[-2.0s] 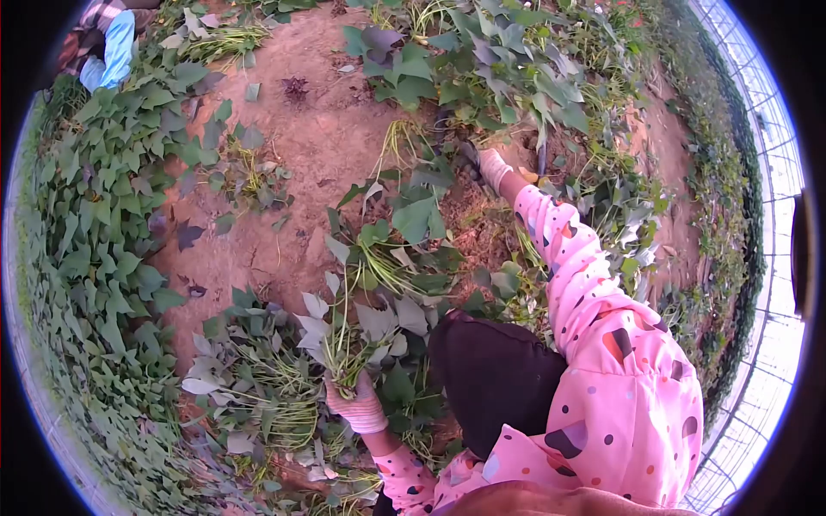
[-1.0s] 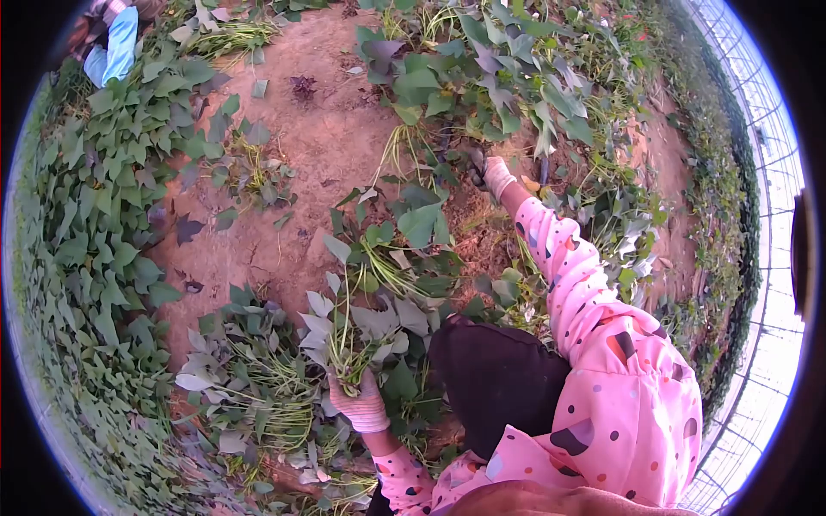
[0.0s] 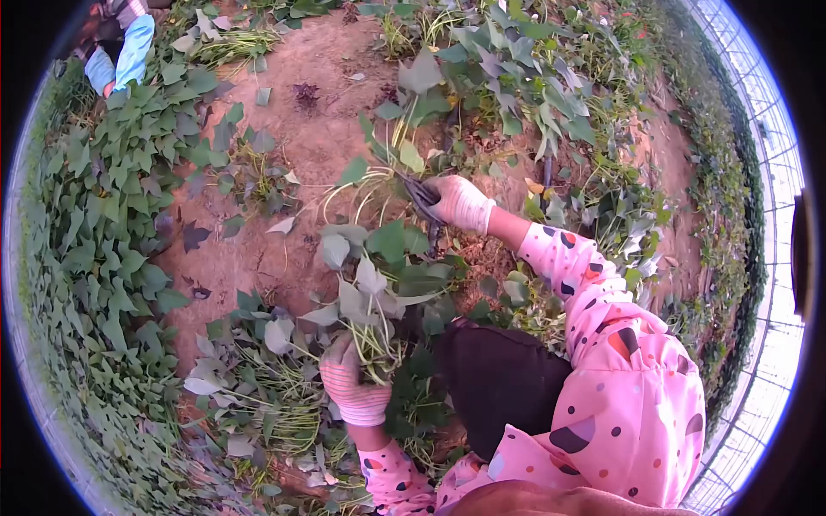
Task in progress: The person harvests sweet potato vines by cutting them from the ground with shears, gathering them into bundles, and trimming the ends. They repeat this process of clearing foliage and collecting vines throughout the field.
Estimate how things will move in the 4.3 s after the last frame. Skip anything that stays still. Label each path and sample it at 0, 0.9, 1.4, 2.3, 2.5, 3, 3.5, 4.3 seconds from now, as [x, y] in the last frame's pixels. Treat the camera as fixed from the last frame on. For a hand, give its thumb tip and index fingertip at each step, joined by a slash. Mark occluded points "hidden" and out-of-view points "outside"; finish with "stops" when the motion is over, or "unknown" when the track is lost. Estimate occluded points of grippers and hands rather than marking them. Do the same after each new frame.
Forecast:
dark metal shears: [418, 195] [470, 211] [471, 195] [458, 189] [431, 182] [336, 327] [379, 313] [341, 352]
bundle of sweet potato vines: [368, 322] [335, 331] [297, 394] [351, 393] [341, 392] [326, 364] [325, 373] [327, 389]
small green vine cutting: hidden [424, 200] [424, 200] [424, 200] [412, 201] [401, 282] [375, 283] hidden
left hand: [375, 356]/[355, 336] [332, 363]/[319, 363] [258, 454]/[250, 437] [363, 406]/[348, 401] [347, 403]/[333, 399] [337, 369]/[315, 358] [327, 390]/[307, 381] [328, 401]/[312, 394]
right hand: [421, 206]/[428, 197] [467, 196]/[458, 221] [466, 180]/[460, 208] [442, 182]/[451, 195] [414, 180]/[422, 187] [352, 348]/[352, 338] [397, 319]/[385, 307] [361, 369]/[360, 360]

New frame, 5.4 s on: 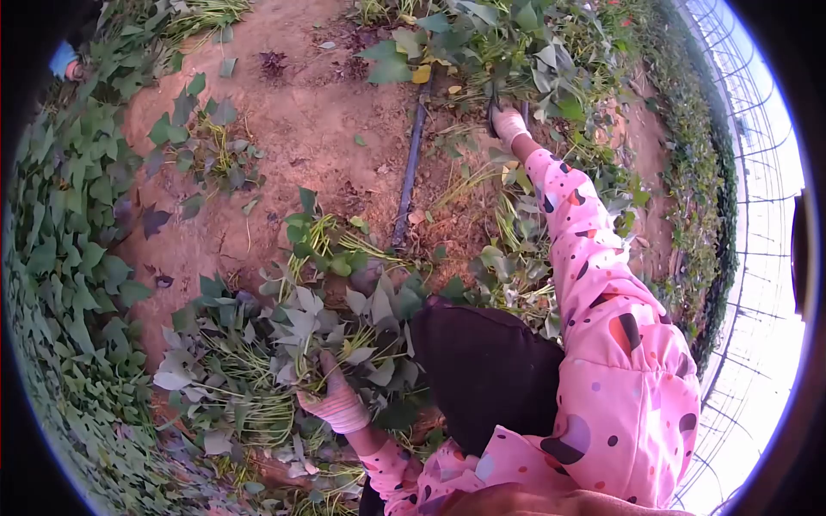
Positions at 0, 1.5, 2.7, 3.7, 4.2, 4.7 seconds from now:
dark metal shears: [493, 111] [478, 124] [469, 108] [487, 76] [484, 125] [371, 317]
bundle of sweet potato vines: [329, 338] [338, 327] [340, 325] [345, 323] stops
pale-leaved vine cutting: hidden [513, 85] [513, 85] [522, 68] [535, 108] [370, 272]
left hand: [324, 354]/[302, 351] [340, 347]/[322, 348] [346, 339]/[332, 339] [351, 337]/[337, 339] [353, 336]/[336, 337] [373, 325]/[352, 316]
right hand: [493, 119]/[490, 111] [478, 136]/[482, 127] [468, 108]/[475, 114] [495, 85]/[500, 81] [485, 133]/[489, 124] [397, 323]/[384, 304]

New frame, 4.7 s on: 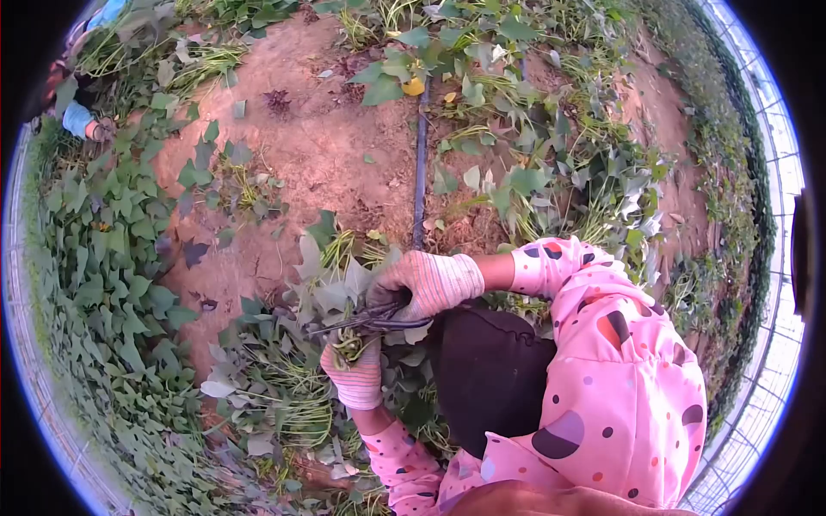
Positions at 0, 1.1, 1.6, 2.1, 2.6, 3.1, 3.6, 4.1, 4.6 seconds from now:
dark metal shears: [368, 320] [421, 93] [432, 79] [424, 82] [416, 85] [406, 88] [418, 71] [424, 98] [413, 272]
bundle of sweet potato vines: [351, 322] [371, 311] [370, 297] [374, 290] [374, 281] [370, 288] [360, 298] [356, 297] [364, 283]
vine cutting with yellow leaf: [396, 75] [396, 75] [401, 73] [415, 83] [417, 91] [390, 79] [390, 99] [392, 120] [400, 265]
left hand: [377, 328]/[360, 321] [375, 328]/[360, 318] [374, 319]/[361, 311] [379, 307]/[362, 300] [379, 299]/[367, 293] [373, 306]/[361, 300] [359, 320]/[346, 312] [358, 310]/[344, 303] [384, 292]/[354, 273]
right hand: [391, 324]/[381, 308] [416, 96]/[424, 92] [432, 72]/[438, 77] [449, 77]/[444, 82] [447, 80]/[444, 79] [392, 90]/[393, 85] [404, 74]/[417, 71] [410, 109]/[417, 99] [421, 276]/[410, 263]

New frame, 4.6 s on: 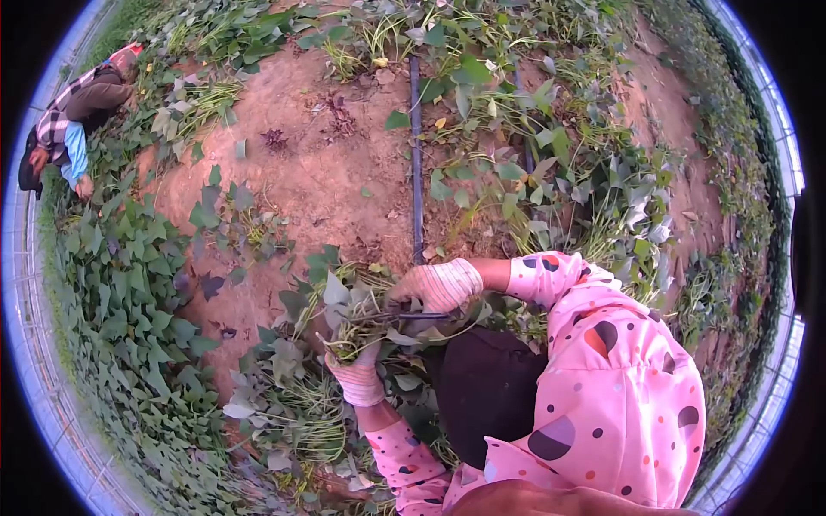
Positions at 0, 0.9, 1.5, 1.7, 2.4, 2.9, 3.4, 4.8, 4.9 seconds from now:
dark metal shears: [400, 315] [549, 233] [551, 261] [555, 264] [523, 179] [397, 119] [423, 67] [476, 81] [477, 75]
bundle of sweet potato vines: [357, 325] [307, 481] outside outside outside [273, 366] [314, 272] stops
left hand: [376, 333]/[348, 316] outside outside outside outside [275, 368]/[260, 358] [317, 279]/[305, 277] stops
right hand: [407, 320]/[398, 306] [551, 241]/[554, 241] [563, 271]/[559, 270] [559, 272]/[560, 271] [529, 189]/[525, 178] [394, 120]/[414, 120] [421, 68]/[434, 72] [463, 73]/[467, 87] [466, 69]/[471, 86]

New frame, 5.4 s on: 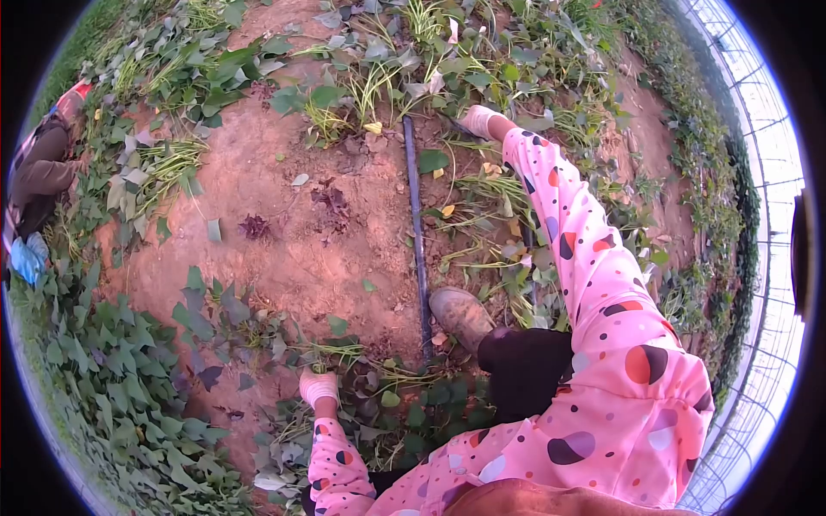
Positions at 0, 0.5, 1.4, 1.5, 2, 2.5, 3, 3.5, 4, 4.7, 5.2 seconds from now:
dark metal shears: [458, 125] [469, 122] [457, 137] [458, 138] [504, 121] [456, 136] [413, 119] [458, 111] [296, 265] [395, 30] [396, 55]
bundle of sweet potato vines: [328, 366] [328, 365] [328, 366] [328, 366] [329, 366] [329, 366] [327, 366] [328, 365] [282, 327] [332, 291] [359, 280]
leafy vine cutting: hidden hidden hidden hidden hidden [423, 85] [410, 91] [428, 81] [333, 181] hidden hidden
left hand: [326, 374]/[312, 366] [327, 372]/[313, 367] [327, 372]/[313, 369] [327, 373]/[313, 369] [327, 374]/[314, 371] [328, 373]/[315, 368] [329, 372]/[314, 369] [331, 371]/[317, 366] [298, 333]/[275, 319] [336, 315]/[306, 305] [366, 289]/[336, 282]
right hand: [452, 126]/[466, 130] [460, 125]/[467, 124] [453, 141]/[464, 146] [453, 144]/[463, 144] [497, 134]/[496, 135] [442, 120]/[447, 128] [415, 109]/[426, 122] [440, 101]/[442, 102] [310, 271]/[316, 261] [395, 40]/[399, 44] [393, 53]/[399, 57]

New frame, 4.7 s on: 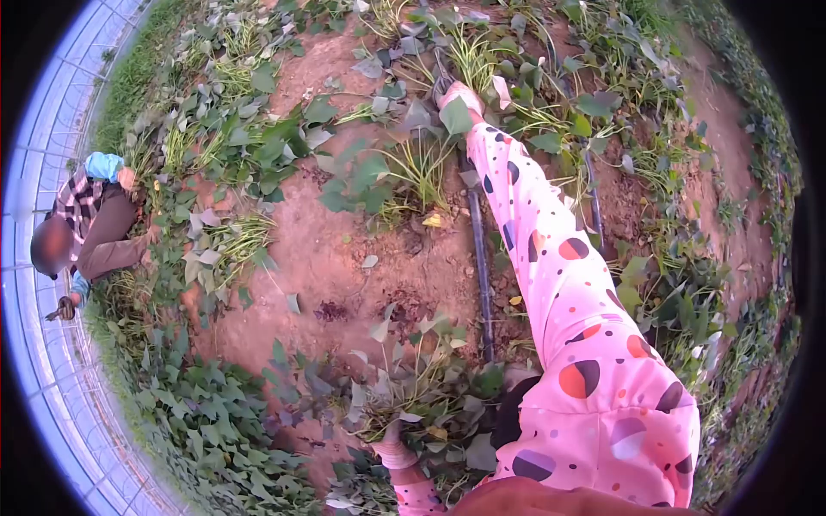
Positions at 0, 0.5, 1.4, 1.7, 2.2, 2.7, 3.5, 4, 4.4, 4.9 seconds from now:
dark metal shears: [441, 80] [444, 132] outside outside hidden outside outside outside outside outside
bundle of sweet potato vines: [398, 393] [420, 387] outside outside outside outside outside outside stops
left hand: [398, 417]/[375, 403] [426, 397]/[400, 387] outside outside outside outside outside outside outside outside
right hand: [444, 95]/[450, 97] [439, 133]/[449, 131] outside outside unknown

